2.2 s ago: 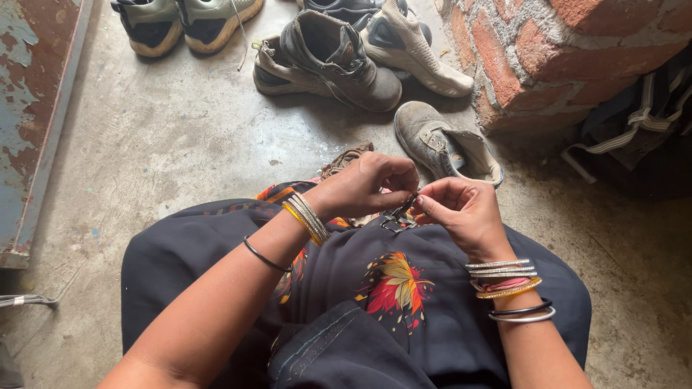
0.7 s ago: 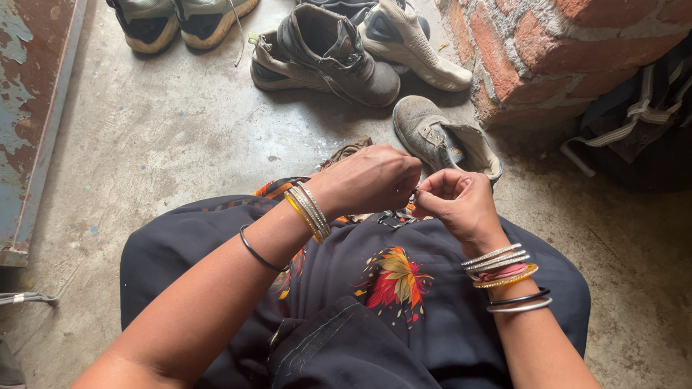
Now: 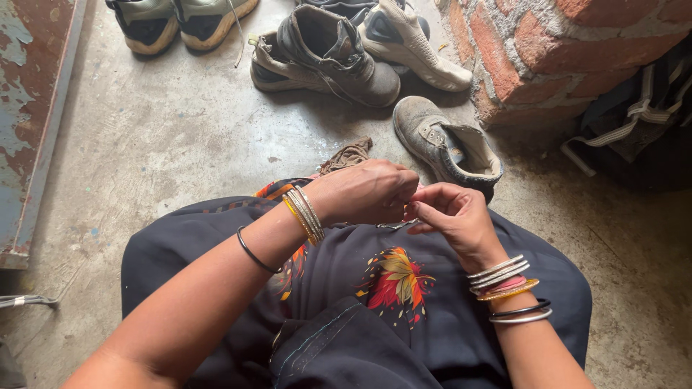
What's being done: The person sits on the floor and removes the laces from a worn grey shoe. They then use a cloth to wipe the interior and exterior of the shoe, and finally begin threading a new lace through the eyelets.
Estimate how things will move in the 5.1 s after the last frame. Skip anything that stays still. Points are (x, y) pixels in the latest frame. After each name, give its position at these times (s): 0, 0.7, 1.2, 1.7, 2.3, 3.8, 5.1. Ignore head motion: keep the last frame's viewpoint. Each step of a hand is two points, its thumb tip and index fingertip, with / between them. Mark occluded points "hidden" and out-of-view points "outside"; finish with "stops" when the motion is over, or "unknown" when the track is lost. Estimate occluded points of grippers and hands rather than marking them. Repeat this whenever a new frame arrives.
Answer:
left hand: (407, 214)/(396, 199) (395, 220)/(401, 205) (406, 227)/(390, 209) (391, 204)/(393, 198) (400, 210)/(397, 199) (392, 205)/(382, 201) (395, 208)/(385, 206)
right hand: (417, 205)/(413, 202) (406, 211)/(410, 213) (403, 209)/(405, 211) (408, 207)/(407, 211) (405, 202)/(409, 207) (399, 206)/(398, 202) (404, 210)/(402, 214)

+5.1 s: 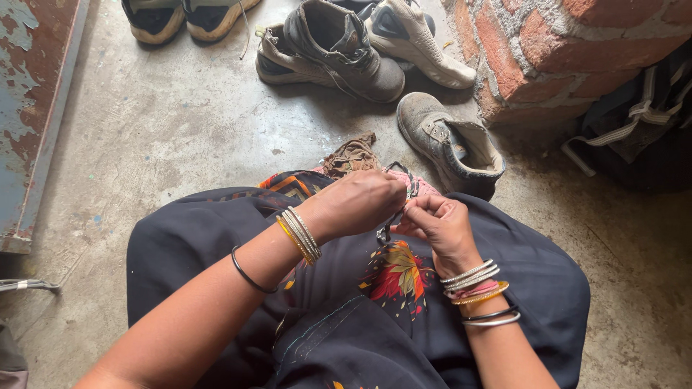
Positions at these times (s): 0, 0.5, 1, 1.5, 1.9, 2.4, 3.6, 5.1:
dark shoelace: (398, 214) (412, 195) (409, 189) (397, 206) (402, 194) (404, 193) (395, 205) (379, 166)
left hand: (400, 205)/(391, 202) (409, 213)/(398, 199) (403, 218)/(392, 201) (392, 209)/(389, 202) (395, 223)/(380, 211) (387, 235)/(387, 218) (381, 215)/(379, 210) (374, 158)/(374, 152)
right hand: (408, 207)/(406, 211) (413, 203)/(408, 208) (405, 206)/(401, 213) (405, 205)/(404, 207) (397, 214)/(397, 213) (395, 222)/(388, 220) (409, 208)/(407, 215) (388, 162)/(387, 168)

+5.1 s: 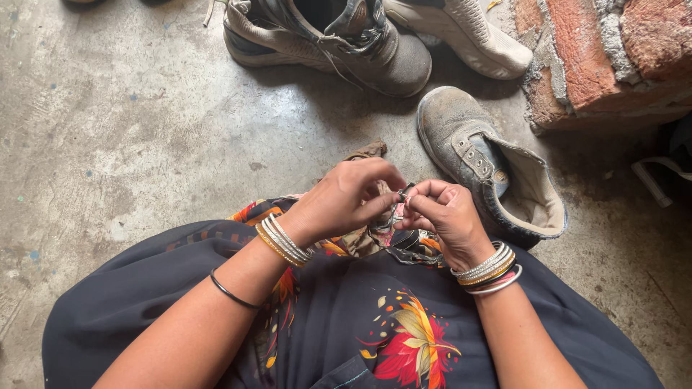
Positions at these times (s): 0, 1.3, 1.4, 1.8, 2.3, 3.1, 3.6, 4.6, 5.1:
dark shoelace: (398, 205) (402, 207) (404, 203) (409, 204) (408, 194) (414, 190) hidden hidden (433, 217)
brown cloth rag: (365, 200) (365, 200) (365, 200) (365, 200) (365, 200) (361, 196) (405, 198) (422, 193) (392, 189)
left hand: (393, 202)/(393, 191) (398, 190)/(398, 197) (402, 204)/(389, 205) (405, 207)/(401, 194) (370, 144)/(379, 148) (355, 170)/(347, 168) (415, 201)/(401, 167) (436, 206)/(407, 166) (409, 172)/(382, 165)
right hand: (410, 196)/(408, 201) (412, 196)/(411, 195) (411, 196)/(410, 196) (418, 190)/(417, 191) (420, 181)/(397, 191) (427, 182)/(415, 175) (410, 206)/(404, 200) (410, 207)/(408, 188) (435, 184)/(427, 186)

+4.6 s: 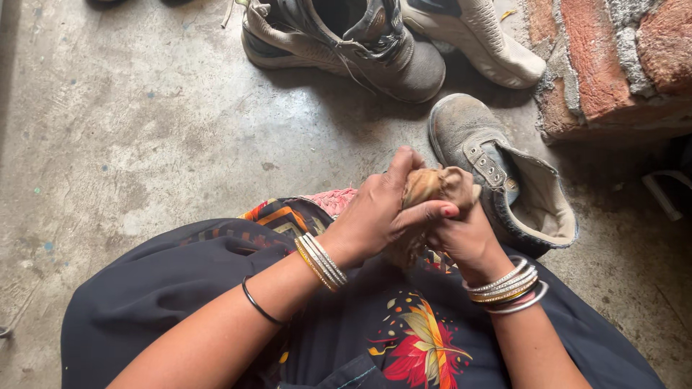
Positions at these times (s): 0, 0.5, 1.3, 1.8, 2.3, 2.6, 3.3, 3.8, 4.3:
dark shoelace: hidden (443, 222) (434, 196) (441, 189) (453, 233) (470, 192) hidden hidden (500, 205)
brown cloth rag: (432, 197) (401, 192) (316, 127) (407, 195) (393, 267) (251, 191) (502, 200) (519, 201) (445, 194)
left hand: (448, 210)/(419, 169) (420, 176)/(392, 168) (298, 91)/(308, 123) (426, 168)/(432, 156) (444, 194)/(440, 199) (298, 166)/(289, 149) (561, 202)/(493, 153) (496, 155)/(491, 148) (468, 199)/(426, 171)
right hand: (419, 211)/(417, 192) (445, 189)/(437, 190) (512, 158)/(501, 147) (439, 226)/(439, 195) (490, 212)/(456, 225) (679, 199)/(656, 208) (471, 195)/(462, 162) (489, 192)/(484, 180) (505, 207)/(498, 208)

